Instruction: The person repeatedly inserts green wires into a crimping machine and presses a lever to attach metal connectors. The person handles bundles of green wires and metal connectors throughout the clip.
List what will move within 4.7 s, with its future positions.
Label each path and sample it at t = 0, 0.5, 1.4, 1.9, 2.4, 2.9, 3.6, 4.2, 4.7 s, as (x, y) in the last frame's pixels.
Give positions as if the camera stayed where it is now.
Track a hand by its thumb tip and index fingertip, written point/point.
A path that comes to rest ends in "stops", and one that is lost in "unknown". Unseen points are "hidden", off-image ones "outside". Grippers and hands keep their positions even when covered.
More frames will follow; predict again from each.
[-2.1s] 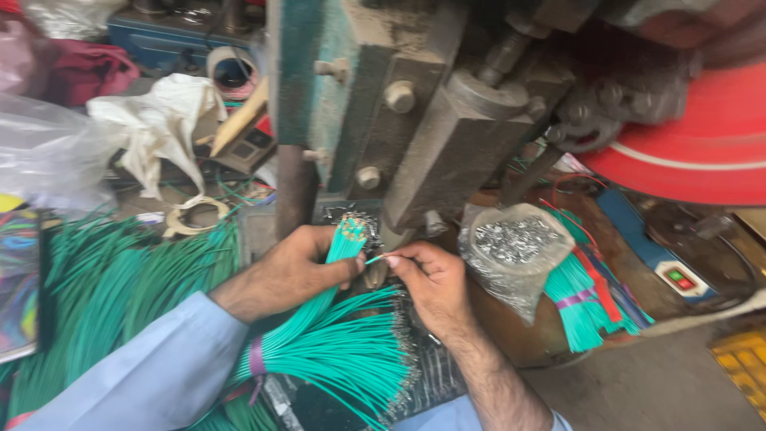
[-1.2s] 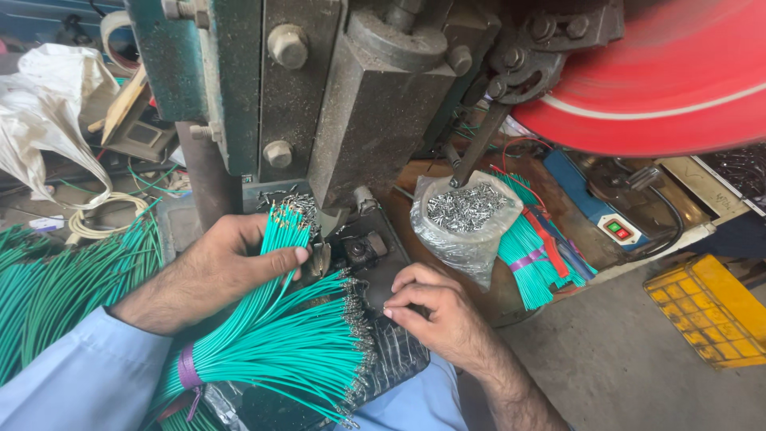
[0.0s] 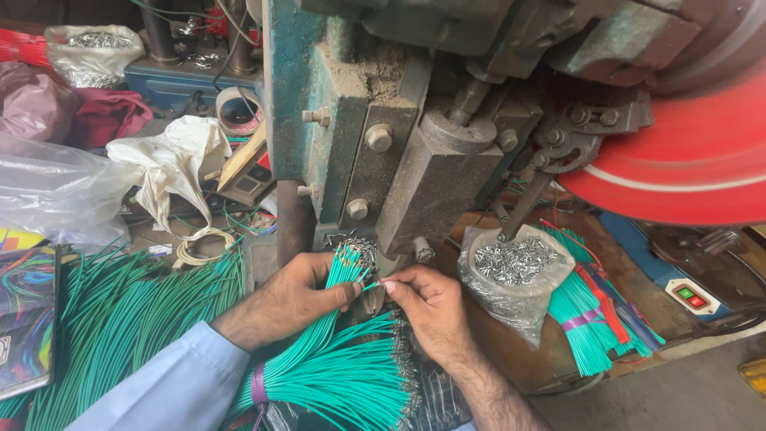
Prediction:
small metal connector: hidden hidden hidden hidden hidden hidden (373, 280) (379, 297) hidden
right hand: (390, 286)/(386, 282) (383, 291)/(377, 286) (508, 270)/(497, 257) unknown

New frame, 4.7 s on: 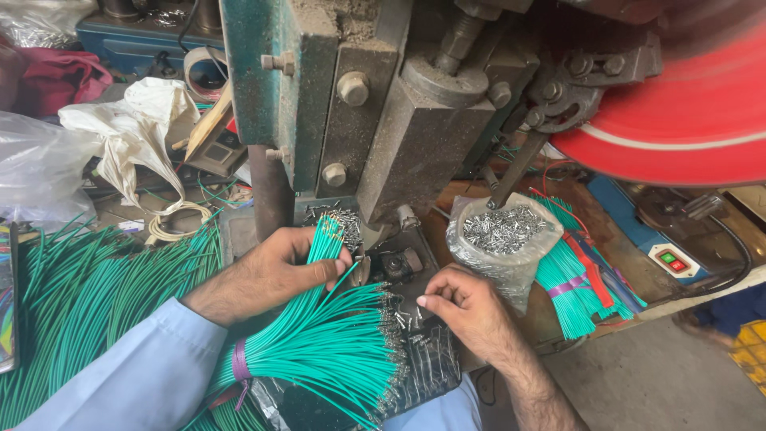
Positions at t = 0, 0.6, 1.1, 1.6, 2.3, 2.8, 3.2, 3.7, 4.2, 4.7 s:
small metal connector: hidden hidden hidden hidden hidden hidden hidden hidden (393, 254) (370, 255)
left hand: (343, 270)/(351, 271) (349, 284)/(349, 278) (346, 264)/(344, 274) stops
right hand: (423, 303)/(430, 303) (389, 258)/(382, 249) (377, 260)/(374, 256) (377, 258)/(373, 255) (377, 259)/(374, 256) (404, 301)/(403, 290) (426, 296)/(422, 294) (421, 309)/(419, 301) (410, 261)/(401, 253) (383, 258)/(377, 251)

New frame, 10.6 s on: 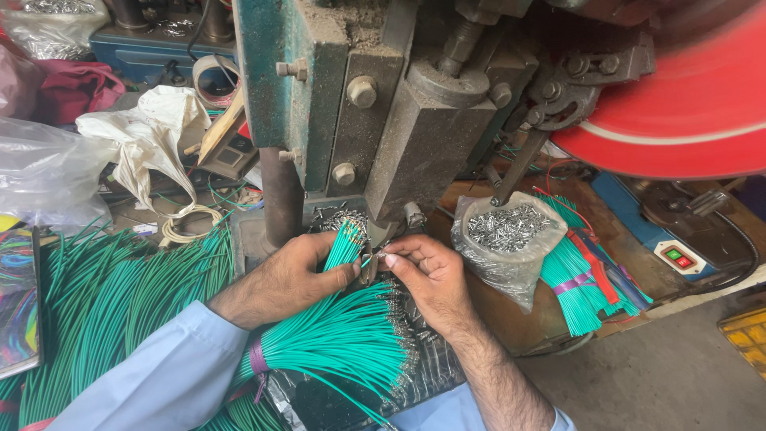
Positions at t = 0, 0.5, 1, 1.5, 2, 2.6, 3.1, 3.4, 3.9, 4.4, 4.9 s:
left hand: (355, 272)/(362, 266) (357, 272)/(363, 267) (357, 272)/(362, 266) (355, 273)/(360, 265) (354, 271)/(360, 261) (357, 272)/(360, 266) (362, 292)/(368, 272) (347, 271)/(361, 262) (344, 267)/(362, 258) (343, 267)/(359, 258) (349, 265)/(355, 267)
right hand: (391, 260)/(387, 249) (391, 259)/(387, 250) (393, 260)/(388, 250) (393, 261)/(388, 251) (394, 261)/(389, 250) (396, 255)/(392, 244) (386, 256)/(381, 248) (384, 254)/(379, 246) (382, 255)/(378, 248) (382, 257)/(376, 248) (422, 314)/(416, 304)

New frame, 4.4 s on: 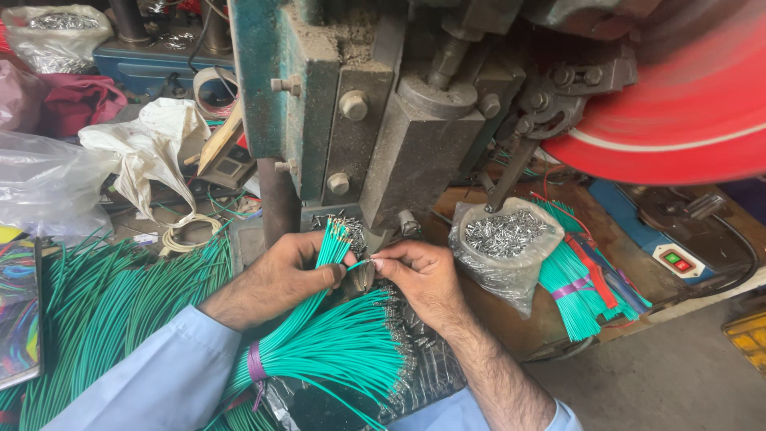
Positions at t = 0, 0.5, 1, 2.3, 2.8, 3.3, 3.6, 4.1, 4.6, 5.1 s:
right hand: (380, 265)/(375, 256) (421, 321)/(415, 311) (419, 316)/(413, 309) (404, 267)/(396, 260) (389, 257)/(382, 252) (387, 262)/(381, 256) (388, 266)/(382, 255) stops

